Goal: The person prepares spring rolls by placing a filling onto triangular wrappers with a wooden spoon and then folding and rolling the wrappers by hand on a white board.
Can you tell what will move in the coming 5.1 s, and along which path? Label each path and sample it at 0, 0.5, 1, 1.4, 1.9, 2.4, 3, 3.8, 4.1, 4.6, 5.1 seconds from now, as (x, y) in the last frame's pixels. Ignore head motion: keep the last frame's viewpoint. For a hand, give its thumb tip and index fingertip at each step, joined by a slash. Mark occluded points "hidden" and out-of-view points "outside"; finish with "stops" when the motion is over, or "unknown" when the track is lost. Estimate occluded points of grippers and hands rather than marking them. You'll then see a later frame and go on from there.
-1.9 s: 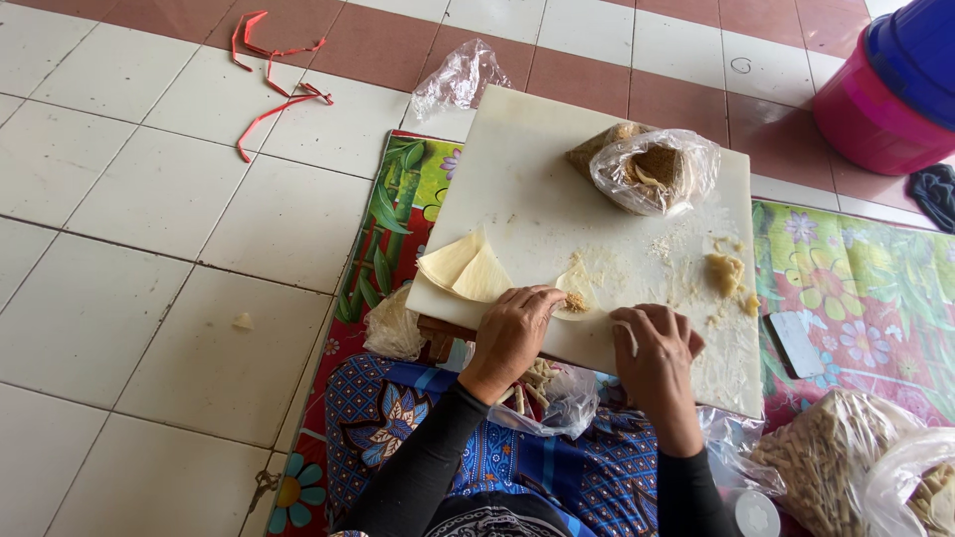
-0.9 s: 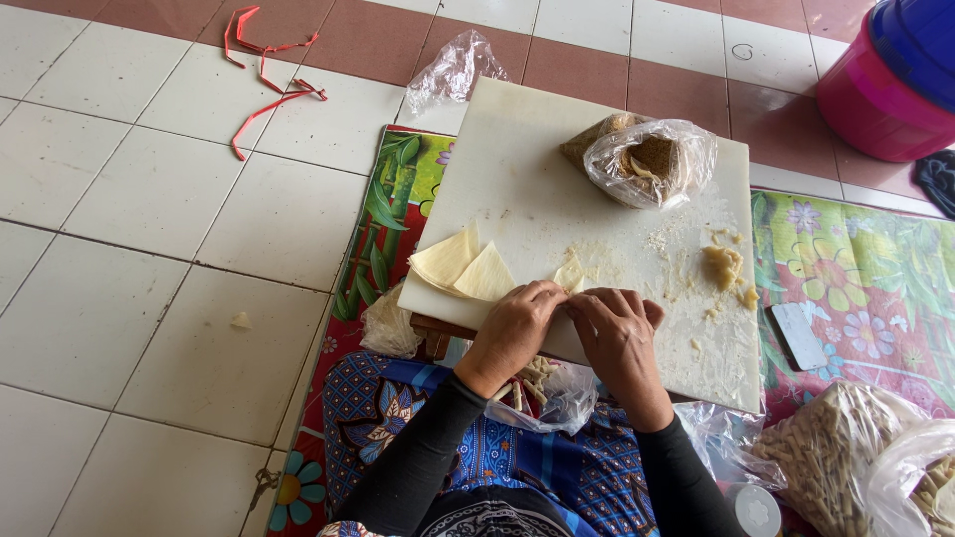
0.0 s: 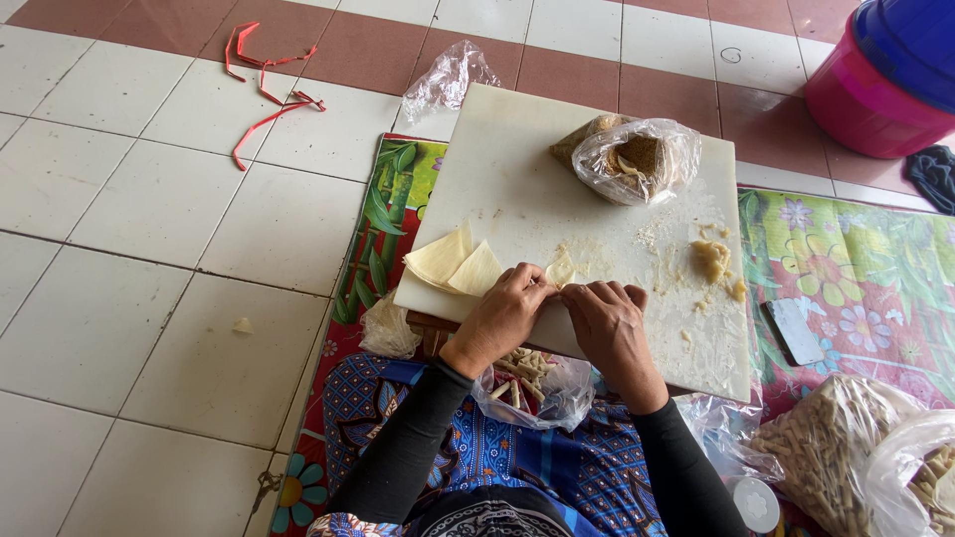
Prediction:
left hand: (539, 303)/(551, 287) (544, 281)/(542, 274) (538, 285)/(548, 276) (537, 280)/(537, 276) (540, 277)/(547, 273) (545, 274)/(546, 267) (544, 265)/(547, 259) (544, 286)/(546, 275) (544, 273)/(541, 254) (540, 269)/(538, 250) (444, 252)/(452, 238)
right hand: (568, 301)/(564, 293) (562, 288)/(569, 276) (561, 295)/(557, 285) (561, 291)/(562, 279) (563, 283)/(561, 276) (563, 283)/(561, 277) (563, 275)/(561, 270) (564, 293)/(559, 284) (581, 298)/(559, 263) (595, 336)/(564, 291) (564, 294)/(558, 278)

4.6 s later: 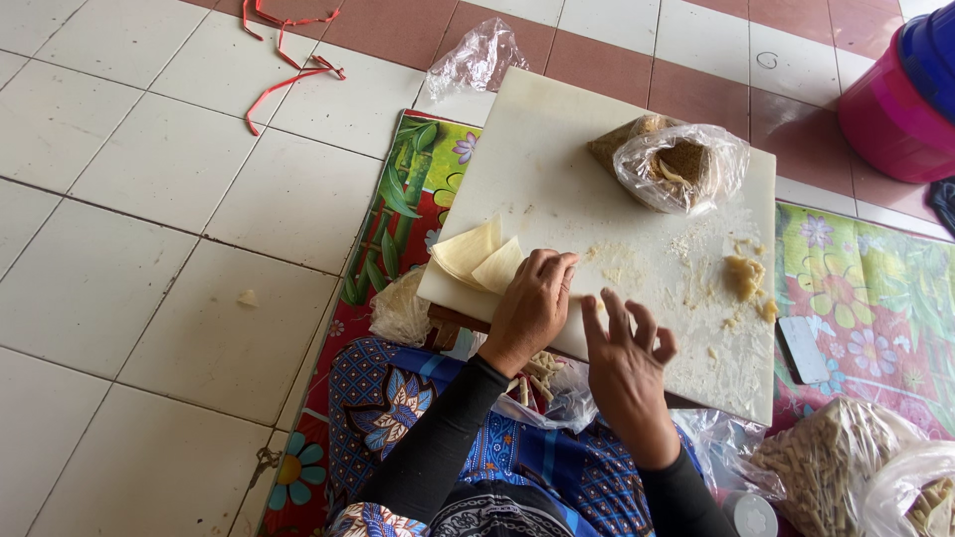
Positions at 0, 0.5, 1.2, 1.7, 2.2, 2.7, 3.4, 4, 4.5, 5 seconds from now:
triangular spring roll wrapper: (582, 297) (586, 288) (538, 380) hidden hidden hidden hidden hidden hidden hidden
triangular spring roll wrapper: (500, 265) (500, 265) (604, 285) (588, 303) stops
left hand: (571, 275)/(571, 255) (476, 250)/(484, 236) (596, 268)/(578, 269) (581, 293)/(573, 280) (570, 290)/(566, 279) (569, 292)/(565, 287) stops
right hand: (620, 348)/(592, 299) (593, 303)/(588, 286) (545, 399)/(539, 368) (760, 343)/(745, 308) (731, 274)/(722, 267) (703, 295)/(668, 288) (620, 302)/(597, 268) (668, 301)/(664, 276) (675, 307)/(687, 307) (699, 168)/(700, 167)

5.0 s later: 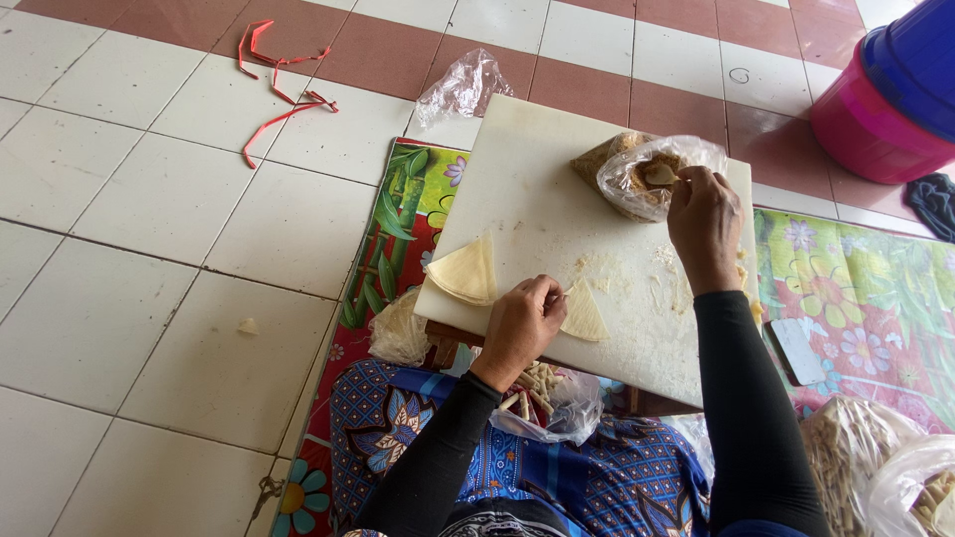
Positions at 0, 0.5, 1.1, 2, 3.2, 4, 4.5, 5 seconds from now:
small wooden spoon: (668, 178) (676, 178) (680, 226) (605, 320) (655, 179) stops
left hand: (564, 298)/(556, 294) (564, 295)/(558, 292) (556, 295)/(550, 293) (550, 296)/(546, 293) (562, 300)/(560, 293) (577, 313)/(574, 303) (573, 316)/(576, 309) (573, 323)/(575, 310)
right hand: (682, 177)/(683, 176) (703, 182)/(695, 181) (719, 243)/(712, 236) (644, 338)/(637, 331) (636, 332)/(639, 320) (598, 325)/(595, 314) (592, 334)/(584, 316) (591, 335)/(586, 315)

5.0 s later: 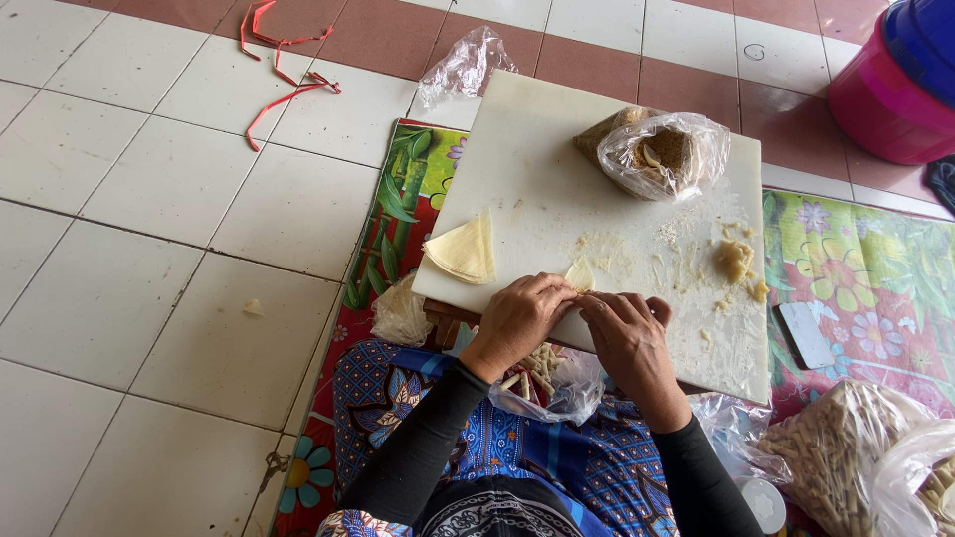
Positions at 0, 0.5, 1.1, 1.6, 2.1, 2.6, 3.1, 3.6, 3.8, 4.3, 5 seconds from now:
triangular spring roll wrapper: (579, 285) (578, 284) (575, 286) (574, 284) (575, 288) (573, 283) (573, 276) (574, 270) (574, 268) (579, 259) (576, 250)
left hand: (566, 305)/(569, 293) (557, 301)/(571, 289) (566, 286)/(568, 277) (563, 285)/(569, 278) (562, 286)/(566, 283) (560, 281)/(564, 276) (563, 279)/(567, 269) (567, 272)/(567, 264) (561, 277)/(570, 268) (561, 273)/(574, 249) (553, 267)/(565, 236)
right hand: (585, 317)/(579, 296) (581, 317)/(579, 296) (587, 295)/(584, 286) (583, 302)/(580, 291) (578, 300)/(586, 283) (583, 290)/(583, 282) (580, 287)/(577, 281) (584, 282)/(579, 276) (587, 281)/(580, 269) (607, 295)/(590, 255) (586, 259)/(589, 244)

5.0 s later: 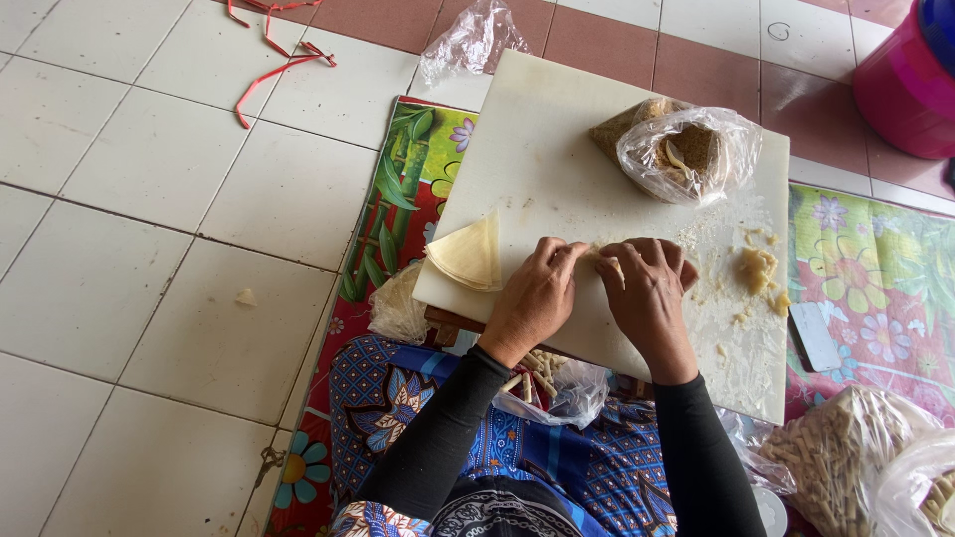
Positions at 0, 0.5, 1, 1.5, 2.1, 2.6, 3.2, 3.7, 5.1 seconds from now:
triangular spring roll wrapper: (592, 257) (581, 379) (548, 383) hidden hidden hidden hidden hidden hidden
triangular spring roll wrapper: (469, 254) (469, 254) (469, 254) (469, 252) (468, 253) (466, 248) (610, 275) (598, 287) (593, 289)
left hand: (568, 274)/(582, 242) (545, 257)/(554, 237) (443, 246)/(434, 235) (446, 248)/(433, 229) (441, 248)/(435, 244) (437, 244)/(436, 231) (592, 265)/(590, 252) (583, 293)/(579, 274) (569, 292)/(569, 281)
right hand: (602, 267)/(606, 251) (596, 392)/(593, 386) (551, 395)/(551, 373) (578, 429)/(576, 408) (589, 439)/(588, 419) (597, 441)/(597, 424) (621, 439)/(620, 425) (758, 312)/(745, 277) (702, 291)/(665, 289)

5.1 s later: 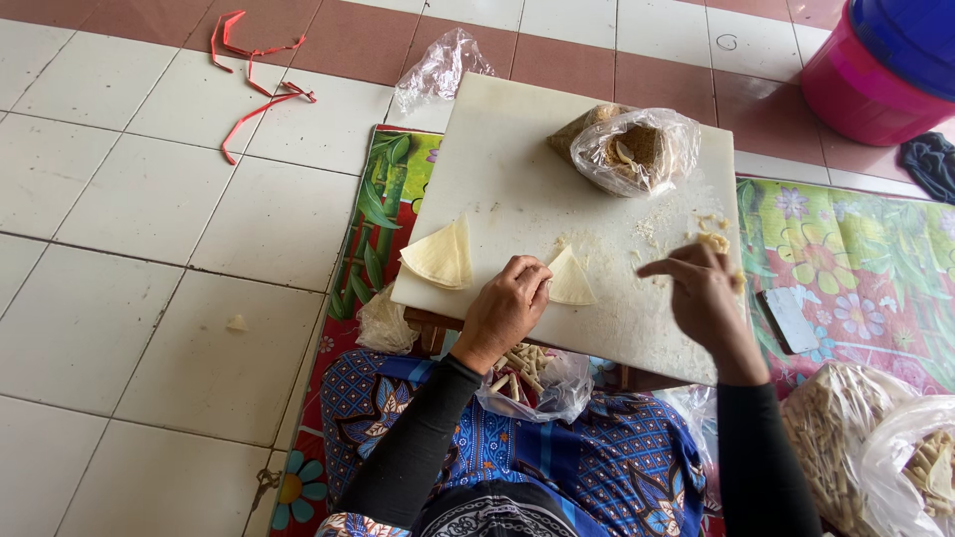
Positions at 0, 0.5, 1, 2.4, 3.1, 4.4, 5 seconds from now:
small wooden spoon: (625, 155) (625, 155) (625, 155) (651, 152) (680, 155) (599, 278) (627, 258)
right hand: (674, 275)/(640, 277) (601, 288)/(562, 250) (604, 281)/(563, 249) (685, 151)/(673, 150) (716, 167)/(710, 162) (646, 285)/(643, 281) (665, 276)/(663, 277)

